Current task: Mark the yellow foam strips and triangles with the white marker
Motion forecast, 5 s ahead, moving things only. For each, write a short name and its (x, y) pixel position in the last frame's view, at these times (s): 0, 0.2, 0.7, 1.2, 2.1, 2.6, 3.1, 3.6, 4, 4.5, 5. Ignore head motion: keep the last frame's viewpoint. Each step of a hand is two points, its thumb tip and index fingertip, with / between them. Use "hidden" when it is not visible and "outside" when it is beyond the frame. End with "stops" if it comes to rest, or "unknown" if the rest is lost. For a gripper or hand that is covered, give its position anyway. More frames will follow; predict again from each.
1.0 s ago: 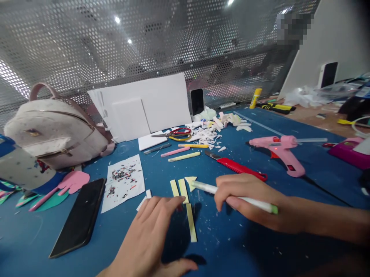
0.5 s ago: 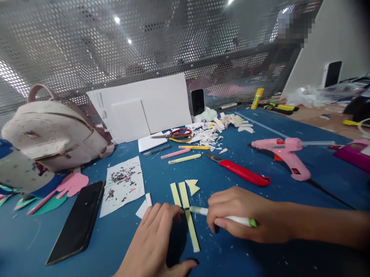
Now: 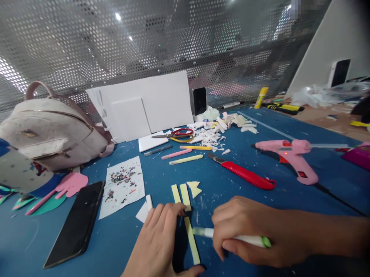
white marker with green ends: (231, 237) (231, 236) (233, 212) (216, 169) (194, 167) (188, 165) (185, 166) (194, 169) stops
yellow foam strip: (192, 240) (192, 240) (169, 201) (164, 195) (171, 202) stops
whitish foam strip: (149, 202) (149, 202) (149, 202) (149, 202) (149, 202) (149, 202) (148, 211) (153, 208) (153, 207) (188, 267) (203, 276)
pale yellow highlighter: (186, 159) (186, 159) (186, 159) (186, 159) (186, 159) (186, 159) (186, 159) (181, 155) (191, 160) (205, 166) (222, 174)
translucent highlighter cap: (173, 163) (173, 163) (173, 163) (173, 163) (173, 163) (173, 163) (173, 163) (171, 158) (181, 162) (195, 168) (210, 174)
left hand: (201, 267)/(186, 212) (196, 261)/(186, 211) (169, 210)/(163, 178) (161, 211)/(154, 175) (155, 186)/(166, 175) (145, 183)/(155, 173) (150, 221)/(148, 186) (153, 216)/(150, 185) (158, 211)/(155, 182) (193, 275)/(198, 230) outside/(211, 238)
right hand: (227, 246)/(228, 265) (228, 247)/(228, 264) (229, 221)/(228, 238) (218, 182)/(214, 188) (205, 172)/(196, 176) (200, 169)/(194, 172) (200, 162)/(195, 166) (184, 158)/(181, 151) (174, 157)/(171, 150) (194, 166)/(198, 170) (212, 174)/(211, 166)

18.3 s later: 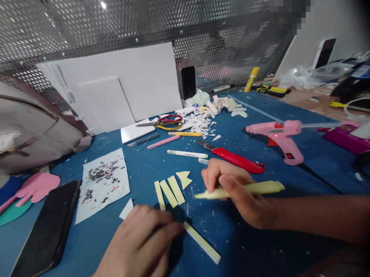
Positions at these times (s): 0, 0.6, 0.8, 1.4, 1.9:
pale yellow highlighter: (240, 190) (238, 149) (237, 148) (227, 167) (242, 179)
translucent highlighter cap: (203, 161) (208, 159) (208, 159) (195, 177) hidden
left hand: (163, 232)/(183, 227) (208, 165)/(204, 162) (206, 167)/(200, 161) (202, 172)/(198, 171) (216, 191)/(211, 205)
right hand: (219, 177)/(215, 196) (227, 129)/(219, 143) (229, 129)/(218, 142) (206, 154)/(209, 167) (220, 162)/(210, 170)

